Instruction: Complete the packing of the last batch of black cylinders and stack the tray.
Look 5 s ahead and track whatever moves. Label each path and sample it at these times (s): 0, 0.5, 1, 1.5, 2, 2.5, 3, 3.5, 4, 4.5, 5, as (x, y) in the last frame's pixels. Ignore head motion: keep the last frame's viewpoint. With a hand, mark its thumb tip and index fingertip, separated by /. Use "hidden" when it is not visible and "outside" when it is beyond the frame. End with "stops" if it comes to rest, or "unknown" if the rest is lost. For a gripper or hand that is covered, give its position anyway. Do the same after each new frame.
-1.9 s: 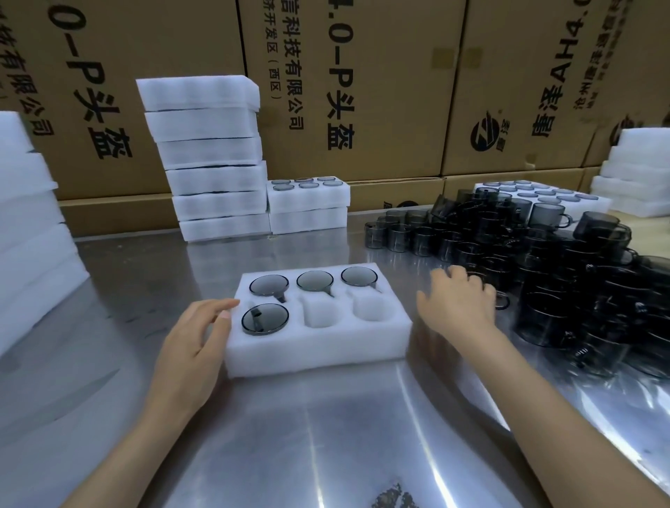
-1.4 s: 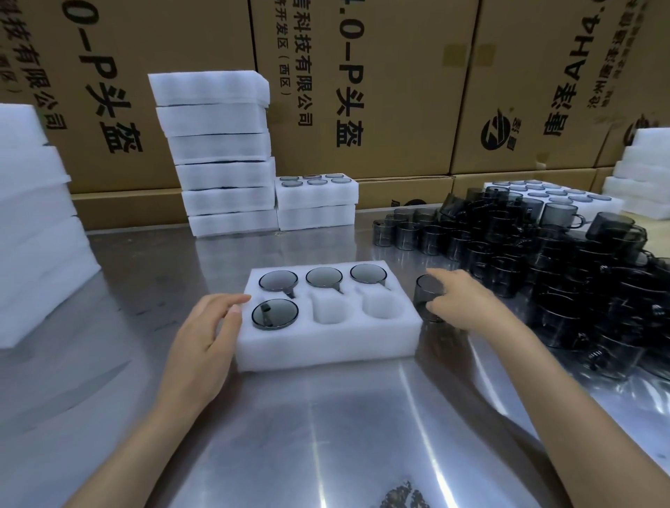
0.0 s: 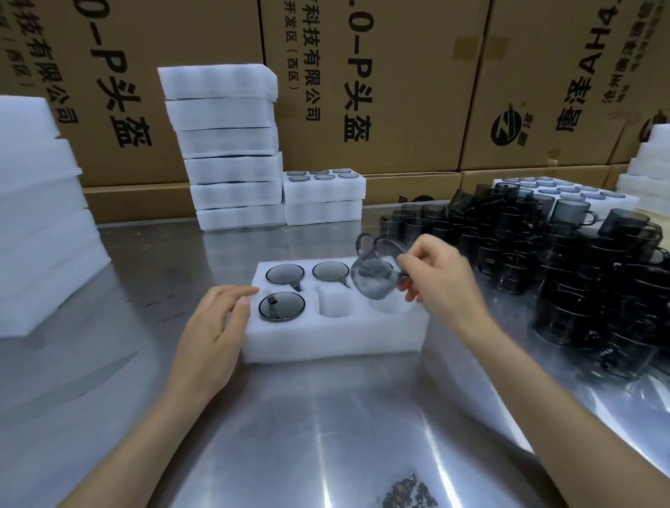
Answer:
smoky glass mug: (376, 272) (337, 290) (337, 292) (337, 302) stops
smoky glass mug: hidden hidden hidden hidden hidden (512, 299) (468, 311) (455, 271) (390, 281) (389, 289) (389, 292)
left hand: (243, 300)/(264, 292) (244, 298)/(265, 290) (275, 300)/(287, 280) (318, 328)/(328, 297) (317, 338)/(325, 306) (313, 330)/(324, 302) (313, 329)/(325, 304) (314, 328)/(326, 304) (313, 327)/(325, 304) (313, 329)/(325, 307) (358, 361)/(367, 329)
right hand: (402, 261)/(406, 270) (356, 272)/(333, 273) (350, 261)/(333, 262) (354, 300)/(331, 273) (366, 277)/(355, 269) (462, 287)/(487, 278) (452, 293)/(447, 277) (439, 254)/(460, 245) (362, 278)/(399, 267) (356, 287)/(406, 277) (372, 288)/(366, 247)

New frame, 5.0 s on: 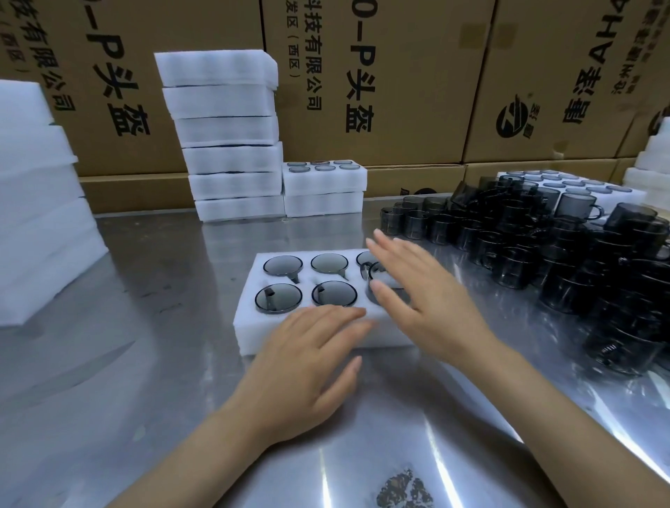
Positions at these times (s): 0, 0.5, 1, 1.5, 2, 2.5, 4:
white foam tray: (329, 302) (329, 302) (336, 300) (332, 270) (347, 231) (340, 133) (326, 152)
smoky glass mug: (334, 294) (334, 294) (334, 294) (329, 263) (350, 221) (341, 124) (327, 142)
smoky glass mug: (387, 285) (381, 292) (388, 291) (377, 248) (387, 215) (371, 124) (352, 142)
left hand: (355, 354)/(365, 322) (339, 344)/(354, 317) (295, 307)/(284, 268) (301, 276)/(270, 263) (284, 239)/(262, 232) (285, 247)/(280, 233) (301, 249)/(291, 234)
right hand: (370, 281)/(365, 239) (361, 301)/(351, 266) (411, 270)/(402, 281) (393, 250)/(377, 250) (346, 226)/(341, 236) (336, 123)/(336, 139) (329, 146)/(330, 172)

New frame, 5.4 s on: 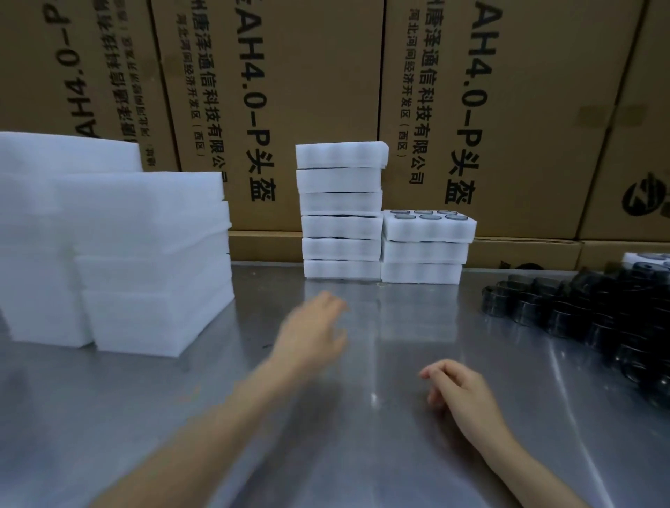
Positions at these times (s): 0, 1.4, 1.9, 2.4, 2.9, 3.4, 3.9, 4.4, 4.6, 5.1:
white foam tray: (144, 193) (448, 402) (450, 409) (454, 417) (454, 417) (465, 419) (477, 412) (478, 425) stops
smoky glass mug: hidden hidden hidden (638, 363) (610, 375) (554, 338) (518, 298) (411, 352) (412, 354) (410, 365)
left hand: (343, 326)/(347, 302) (397, 441)/(392, 414) (369, 337)/(400, 367) (358, 341)/(382, 349) (354, 341)/(372, 338) (367, 346)/(377, 344) (375, 363)/(373, 339) (378, 361)/(378, 337) stops
right hand: (429, 372)/(422, 383) (517, 359)/(506, 355) (502, 359)/(489, 350) (619, 373)/(664, 353) (584, 362)/(599, 373) (523, 342)/(548, 322) (498, 297)/(510, 255) (389, 351)/(404, 315) (394, 352)/(399, 316) (390, 368)/(396, 327)

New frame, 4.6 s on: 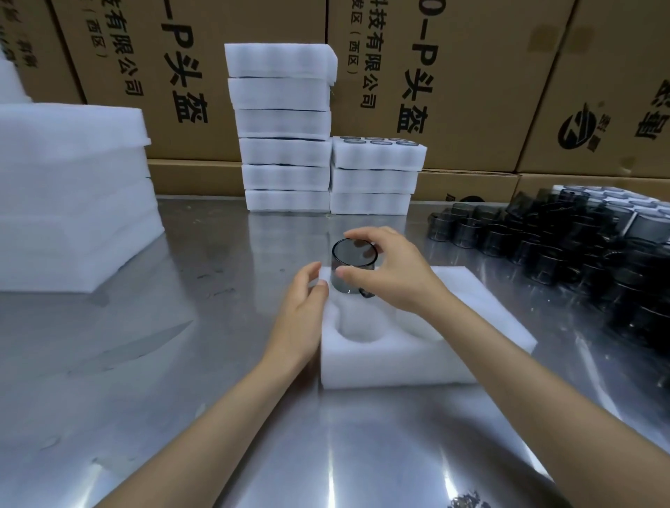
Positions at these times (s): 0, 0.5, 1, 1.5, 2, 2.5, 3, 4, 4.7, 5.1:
smoky glass mug: (354, 266) (351, 277) (354, 281) (364, 280) stops
smoky glass mug: hidden hidden hidden hidden hidden (615, 267) (403, 262) (411, 272) (411, 274) (406, 281)
left hand: (319, 278)/(320, 256) (321, 278)/(325, 258) (332, 278)/(348, 272) (331, 278)/(351, 266) (329, 277)/(352, 272) (348, 307)/(360, 289) (343, 313)/(364, 290) (392, 278)/(405, 240) (405, 287)/(411, 249) (403, 300)/(414, 277)
right hand: (336, 266)/(342, 231) (332, 282)/(339, 244) (382, 291)/(358, 264) (408, 253)/(396, 237) (580, 243)/(620, 233) (600, 250)/(615, 257) (401, 264)/(410, 272) (420, 277)/(405, 249) (430, 293)/(404, 246) (423, 302)/(403, 267)

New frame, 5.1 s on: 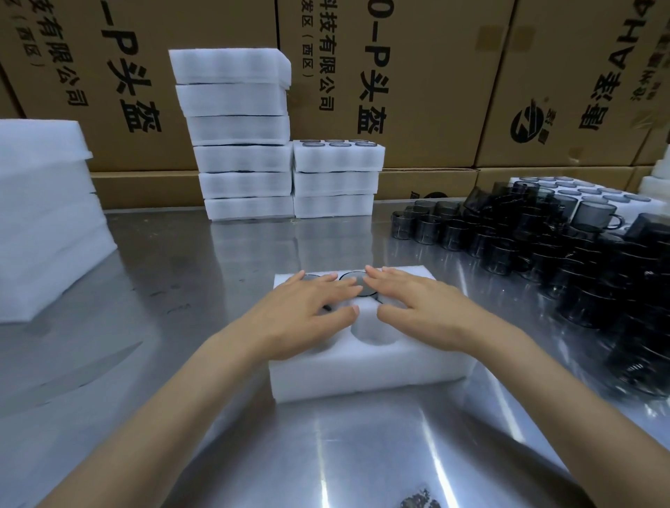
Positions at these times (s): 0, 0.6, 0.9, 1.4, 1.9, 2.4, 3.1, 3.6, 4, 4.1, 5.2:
smoky glass mug: hidden hidden hidden (482, 269) (451, 274) (453, 242) (410, 273) (409, 279) stops
left hand: (355, 304)/(367, 280) (306, 292)/(322, 262) (315, 295)/(328, 275) (308, 297)/(332, 281) (309, 298)/(331, 280) (308, 297)/(332, 279) (309, 298)/(331, 280) (316, 297)/(332, 279) (400, 311)/(403, 274) (402, 309)/(404, 277) (390, 293)/(396, 270)
right hand: (376, 304)/(358, 270) (463, 260)/(468, 240) (478, 269)/(495, 242) (474, 264)/(473, 251) (445, 272)/(447, 273) (434, 233)/(457, 215) (383, 280)/(405, 255) (471, 225)/(439, 225) (429, 279)/(408, 254) (430, 285)/(408, 260) (517, 229)/(531, 219)

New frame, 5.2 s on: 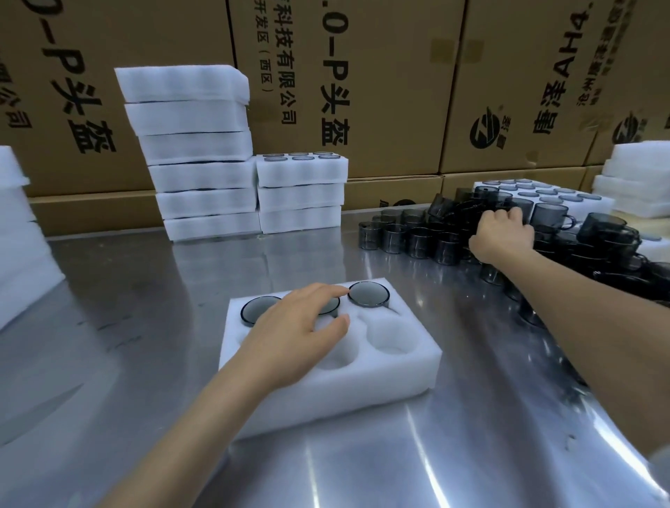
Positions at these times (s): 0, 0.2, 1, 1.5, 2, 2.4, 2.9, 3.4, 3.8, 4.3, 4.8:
smoky glass mug: (496, 233) (488, 238) (284, 270) (264, 329) (261, 345) (260, 347) (260, 350) (264, 362) stops
left hand: (347, 311)/(354, 286) (346, 314)/(356, 290) (278, 286)/(282, 248) (289, 358)/(261, 286) (274, 376)/(267, 305) (274, 375)/(264, 314) (263, 376)/(255, 306) (251, 422)/(264, 355) (227, 380)/(250, 329) (223, 376)/(247, 330) (228, 369)/(253, 333)
right hand: (477, 234)/(490, 223) (486, 237)/(487, 228) (316, 274)/(303, 273) (256, 352)/(262, 305) (251, 362)/(253, 303) (251, 360)/(253, 298) (265, 352)/(258, 283) (284, 386)/(252, 334) (316, 321)/(294, 287) (455, 275)/(465, 254) (441, 259)/(444, 232)

